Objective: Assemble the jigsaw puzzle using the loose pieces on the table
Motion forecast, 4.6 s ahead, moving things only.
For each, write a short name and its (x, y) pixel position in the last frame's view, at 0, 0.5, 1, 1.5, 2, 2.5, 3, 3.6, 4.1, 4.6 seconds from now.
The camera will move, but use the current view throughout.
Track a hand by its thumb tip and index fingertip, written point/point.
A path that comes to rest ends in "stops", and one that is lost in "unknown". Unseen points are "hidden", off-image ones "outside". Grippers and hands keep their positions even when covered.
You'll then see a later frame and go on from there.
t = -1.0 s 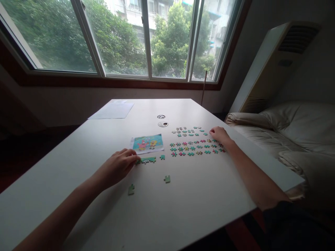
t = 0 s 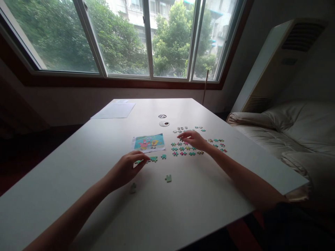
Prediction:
teal edge puzzle piece: (179, 137) (159, 161) (156, 155) (159, 153) (159, 153) (159, 158) stops
left hand: (147, 161)/(151, 162) (158, 161)/(157, 164) (154, 155)/(153, 159) (151, 156)/(151, 158) (147, 161)/(150, 160) (151, 163)/(158, 160) (152, 164)/(159, 160) (151, 164)/(156, 161) (151, 164)/(156, 159) (147, 165)/(152, 161)
right hand: (182, 139)/(178, 138) (160, 161)/(156, 155) (162, 156)/(161, 154) (164, 154)/(163, 155) (164, 153)/(163, 154) (164, 158)/(163, 158) (164, 158)/(163, 158) (168, 157)/(167, 159) (170, 152)/(169, 153) (169, 157)/(168, 157)

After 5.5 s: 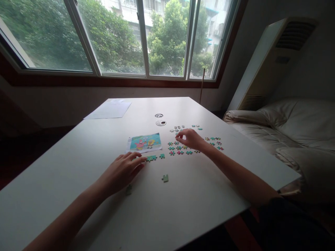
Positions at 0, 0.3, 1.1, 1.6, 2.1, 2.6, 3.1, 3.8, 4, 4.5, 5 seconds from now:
teal edge puzzle piece: (194, 126) (194, 126) (193, 126) (187, 125) (156, 154) (155, 156) (159, 153) (161, 152) (160, 156) (156, 157) (155, 158)
left hand: (142, 165)/(147, 161) (142, 164)/(146, 160) (141, 164)/(146, 160) (146, 164)/(150, 162) (157, 158)/(158, 159) (155, 158)/(155, 160) (153, 158)/(153, 160) (148, 163)/(150, 161) (145, 164)/(151, 160) (144, 164)/(150, 161) (144, 165)/(153, 160)
right hand: (178, 139)/(177, 139) (199, 127)/(198, 127) (192, 126)/(193, 124) (187, 126)/(188, 126) (159, 155)/(161, 155) (159, 160)/(158, 152) (163, 157)/(161, 151) (164, 155)/(163, 151) (164, 156)/(162, 154) (161, 158)/(159, 157) (161, 158)/(160, 157)

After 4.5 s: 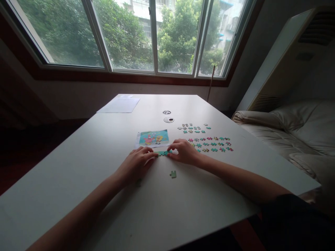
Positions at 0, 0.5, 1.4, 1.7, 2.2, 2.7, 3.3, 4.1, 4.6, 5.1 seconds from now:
teal edge puzzle piece: (165, 153) (165, 153) (198, 121) (198, 122) hidden hidden (198, 123) stops
green edge puzzle piece: (185, 132) (185, 132) (185, 132) (185, 132) (185, 131) (184, 132) (165, 157) (166, 143) (165, 153) (165, 154)
left hand: (153, 159)/(159, 156) (153, 159)/(162, 156) (152, 159)/(161, 156) (152, 159)/(161, 155) (152, 159)/(161, 156) (154, 157)/(159, 154) (163, 158)/(163, 161) (157, 150)/(158, 150) (157, 159)/(161, 157) (156, 160)/(161, 157)
right hand: (169, 154)/(167, 152) (169, 154)/(168, 153) (199, 123)/(199, 122) (198, 123)/(198, 122) (186, 134)/(185, 132) (184, 135)/(184, 134) (164, 158)/(159, 152) (168, 148)/(167, 142) (166, 155)/(166, 153) (166, 155)/(166, 153)

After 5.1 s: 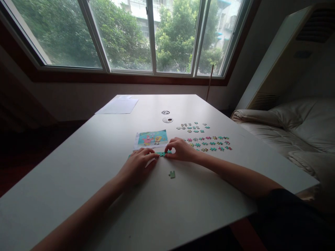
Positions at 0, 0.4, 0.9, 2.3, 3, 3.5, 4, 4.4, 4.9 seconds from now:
green edge puzzle piece: (163, 154) (168, 143) (180, 132) stops
green edge puzzle piece: (190, 131) (190, 131) hidden (195, 127) (172, 139) (160, 150) (162, 156) (167, 146) (162, 155)
left hand: (155, 160)/(160, 157) (155, 160)/(160, 157) (155, 160)/(159, 156) (155, 160)/(159, 157) (159, 156)/(161, 155) (159, 150)/(159, 152) (161, 152)/(160, 155) (154, 156)/(156, 154) (153, 158)/(158, 157)
right hand: (165, 156)/(165, 153) (170, 144)/(170, 143) (182, 133)/(181, 131) (196, 128)/(194, 126) (174, 138)/(175, 138) (163, 153)/(164, 154) (166, 159)/(162, 153) (169, 151)/(168, 145) (164, 157)/(164, 153)

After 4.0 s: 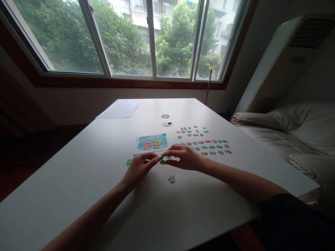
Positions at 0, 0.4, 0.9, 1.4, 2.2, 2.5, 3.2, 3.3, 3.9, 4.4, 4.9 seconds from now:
joined strip of green puzzle pieces: (129, 162) (129, 162) (129, 162) (129, 162) (129, 162) (129, 162) (129, 162) (129, 162) (148, 160) stops
green edge puzzle piece: (162, 160) (166, 151) (162, 159) stops
left hand: (160, 157)/(160, 160) (154, 160)/(156, 159) (153, 162)/(158, 161) (156, 164)/(163, 161) (150, 162)/(156, 161) (150, 163)/(156, 161) (151, 163)/(156, 160) (147, 160)/(152, 156) (131, 161)/(128, 161) stops
right hand: (166, 163)/(162, 157) (169, 155)/(167, 149) (164, 161)/(164, 157) (165, 161)/(164, 156) (170, 159)/(169, 157) (168, 160)/(168, 157) (169, 159)/(168, 159) (170, 157)/(169, 157) (171, 157)/(169, 159) (173, 157)/(171, 158) (173, 160)/(172, 162)

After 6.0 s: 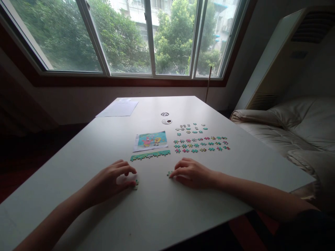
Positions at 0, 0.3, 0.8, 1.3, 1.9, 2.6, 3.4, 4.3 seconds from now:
light green corner puzzle piece: (136, 184) (134, 186) (134, 187) (134, 187) (134, 187) (133, 187) (129, 189) (127, 189)
left hand: (135, 180)/(136, 176) (132, 182)/(134, 178) (126, 167)/(132, 160) (127, 166)/(132, 160) (130, 179)/(132, 157) (133, 186)/(129, 158) (126, 181)/(128, 159) (126, 188)/(132, 159)
right hand: (177, 179)/(171, 179) (177, 179)/(171, 179) (173, 164)/(170, 158) (170, 164)/(167, 155) (171, 175)/(170, 172) (171, 176)/(171, 173) (172, 177)/(172, 175) (174, 178)/(174, 175)

